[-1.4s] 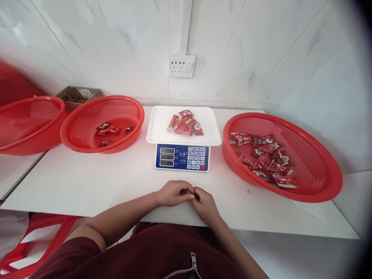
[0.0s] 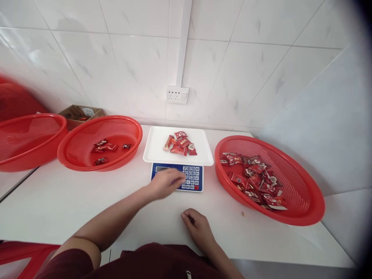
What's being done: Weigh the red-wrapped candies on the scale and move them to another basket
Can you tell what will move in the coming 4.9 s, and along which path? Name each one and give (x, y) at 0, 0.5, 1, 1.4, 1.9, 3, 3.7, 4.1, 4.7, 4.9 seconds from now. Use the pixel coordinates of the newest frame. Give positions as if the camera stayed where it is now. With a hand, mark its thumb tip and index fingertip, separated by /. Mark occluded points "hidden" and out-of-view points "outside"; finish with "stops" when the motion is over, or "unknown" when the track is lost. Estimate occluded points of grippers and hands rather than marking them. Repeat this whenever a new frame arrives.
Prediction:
left hand: (183, 180)/(186, 180) (171, 143)/(176, 142) (172, 146)/(172, 140) (161, 142)/(169, 137) (176, 141)/(177, 138) (188, 147)/(184, 143) (180, 141)/(176, 144) (180, 141)/(177, 143) (186, 204)/(184, 212) (188, 207)/(186, 217)
right hand: (183, 213)/(184, 222) (184, 214)/(184, 222) (184, 214)/(183, 222) (184, 215)/(184, 222) (184, 215)/(183, 222) (184, 215)/(183, 222) (184, 215)/(183, 222) (184, 215)/(183, 222) (195, 210)/(187, 211) (192, 207)/(191, 218)

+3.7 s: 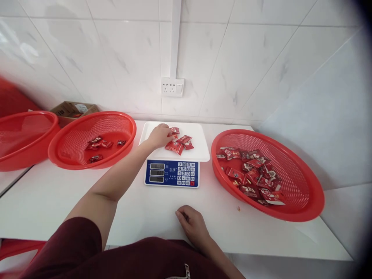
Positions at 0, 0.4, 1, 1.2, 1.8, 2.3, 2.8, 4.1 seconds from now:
small orange-red candy packet: hidden hidden (182, 206) (182, 210) (183, 206) (180, 208) (179, 208) (175, 209)
left hand: (175, 136)/(170, 139) (175, 136)/(172, 138) (179, 201)/(177, 209) (181, 204)/(179, 214) (189, 213)/(184, 220) (190, 145)/(187, 143) (182, 132)/(183, 135) (162, 138)/(163, 133)
right hand: (179, 211)/(178, 218) (178, 212)/(177, 218) (188, 208)/(181, 207) (185, 204)/(185, 214) (187, 202)/(188, 216) (185, 200)/(186, 212) (183, 201)/(184, 213) (178, 205)/(180, 213)

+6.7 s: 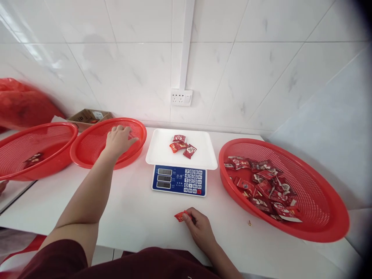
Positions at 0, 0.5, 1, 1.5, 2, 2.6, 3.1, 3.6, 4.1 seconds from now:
small orange-red candy packet: (180, 216) (181, 215) (180, 215) (179, 216) (181, 215) (180, 214) (181, 216) (189, 158) (175, 152)
red and white candy packet: (180, 139) (181, 136) (119, 148) hidden hidden hidden hidden hidden hidden
dark red candy packet with white emblem: (189, 151) (189, 151) (189, 151) (189, 151) (189, 151) (190, 151) (143, 131) hidden hidden
wide red candy packet: (131, 136) (112, 152) stops
red and gold candy packet: (181, 146) (181, 146) (181, 146) (138, 132) (122, 146) stops
small orange candy packet: (174, 147) (174, 147) (174, 147) (174, 147) (164, 144) hidden hidden hidden hidden
left hand: (141, 136)/(135, 132) (179, 139)/(184, 131) (171, 143)/(170, 136) (141, 135)/(139, 128) (165, 145)/(168, 142) (191, 150)/(189, 143) (145, 133)/(148, 127) (170, 199)/(173, 198) (180, 208)/(182, 209)
right hand: (184, 212)/(182, 220) (185, 213)/(185, 221) (183, 213)/(183, 221) (183, 214)/(182, 221) (183, 213)/(183, 220) (183, 213)/(182, 219) (183, 215)/(182, 221) (193, 158)/(191, 168) (244, 197)/(235, 176)

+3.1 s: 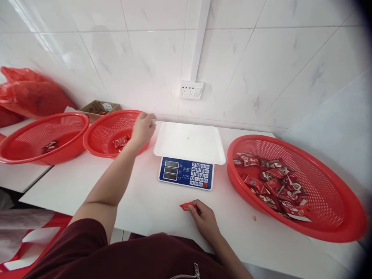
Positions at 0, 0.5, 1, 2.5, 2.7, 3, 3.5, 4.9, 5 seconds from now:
small orange-red candy packet: (186, 206) (197, 152) (183, 145) stops
large red candy packet with dark lettering: hidden hidden hidden hidden hidden (276, 165) (194, 196) (178, 195) (182, 199)
orange-red candy with yellow lettering: hidden hidden hidden hidden hidden hidden hidden (170, 202) (172, 193)
left hand: (154, 124)/(157, 119) (176, 189)/(180, 189) (185, 199)/(187, 200) (184, 197)/(187, 200) (185, 200)/(188, 202) (207, 205)/(212, 190) (191, 181)/(201, 188) (179, 187)/(179, 190) (183, 193)/(182, 194)
right hand: (188, 205)/(187, 210) (202, 151)/(199, 161) (251, 192)/(243, 172) unknown

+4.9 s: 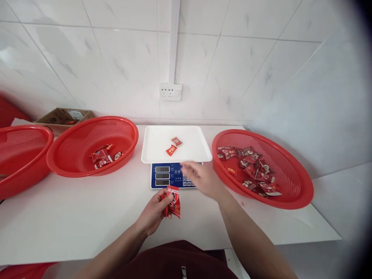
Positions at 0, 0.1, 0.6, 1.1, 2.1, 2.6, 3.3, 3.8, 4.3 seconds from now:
large red candy packet with dark lettering: (174, 201) (178, 205) (191, 165) (188, 147) stops
orange-red candy with yellow lettering: (167, 211) (167, 202) (178, 199) (179, 199) (176, 143) stops
orange-red candy with yellow lettering: hidden (169, 215) (172, 211) (172, 214) (182, 202) (182, 187) (167, 144) (176, 150) (176, 150)
left hand: (175, 194)/(175, 197) (180, 199)/(179, 200) (180, 195)/(179, 198) (183, 198)/(178, 199) (186, 205)/(182, 199) (180, 185)/(179, 182) (166, 143)/(167, 141) (177, 166)/(179, 164) (187, 201)/(191, 201)
right hand: (183, 169)/(179, 164) (181, 192)/(179, 190) (197, 162)/(196, 161) (182, 204)/(175, 195) (184, 205)/(181, 200) (194, 201)/(190, 196) (200, 209)/(195, 205) (241, 174)/(235, 167) (249, 165)/(248, 154)

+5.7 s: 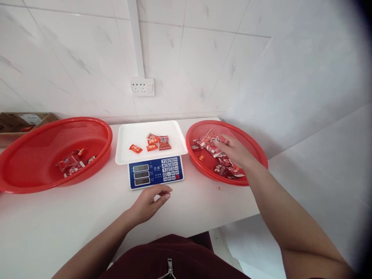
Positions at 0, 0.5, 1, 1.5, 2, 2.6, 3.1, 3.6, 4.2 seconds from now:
large bright red candy packet: (221, 142) (175, 193) (182, 179) (168, 132) (168, 132) (168, 132) (169, 129) (154, 150) (152, 152)
crimson candy packet with white ends: hidden (174, 207) (167, 204) (163, 203) (171, 202) (170, 210) (174, 206) (172, 207) (171, 207)
left hand: (168, 195)/(172, 191) (177, 203)/(179, 194) (169, 206)/(170, 193) (166, 208)/(167, 194) (158, 188)/(160, 180) (158, 139)/(159, 139) (162, 132)/(171, 130) (157, 158)/(161, 150) (171, 210)/(171, 202)
right hand: (215, 142)/(214, 136) (173, 197)/(168, 189) (176, 180)/(174, 178) (166, 185)/(162, 173) (173, 201)/(168, 196) (172, 208)/(167, 204) (177, 205)/(170, 200) (175, 205)/(169, 201) (172, 205)/(170, 206)

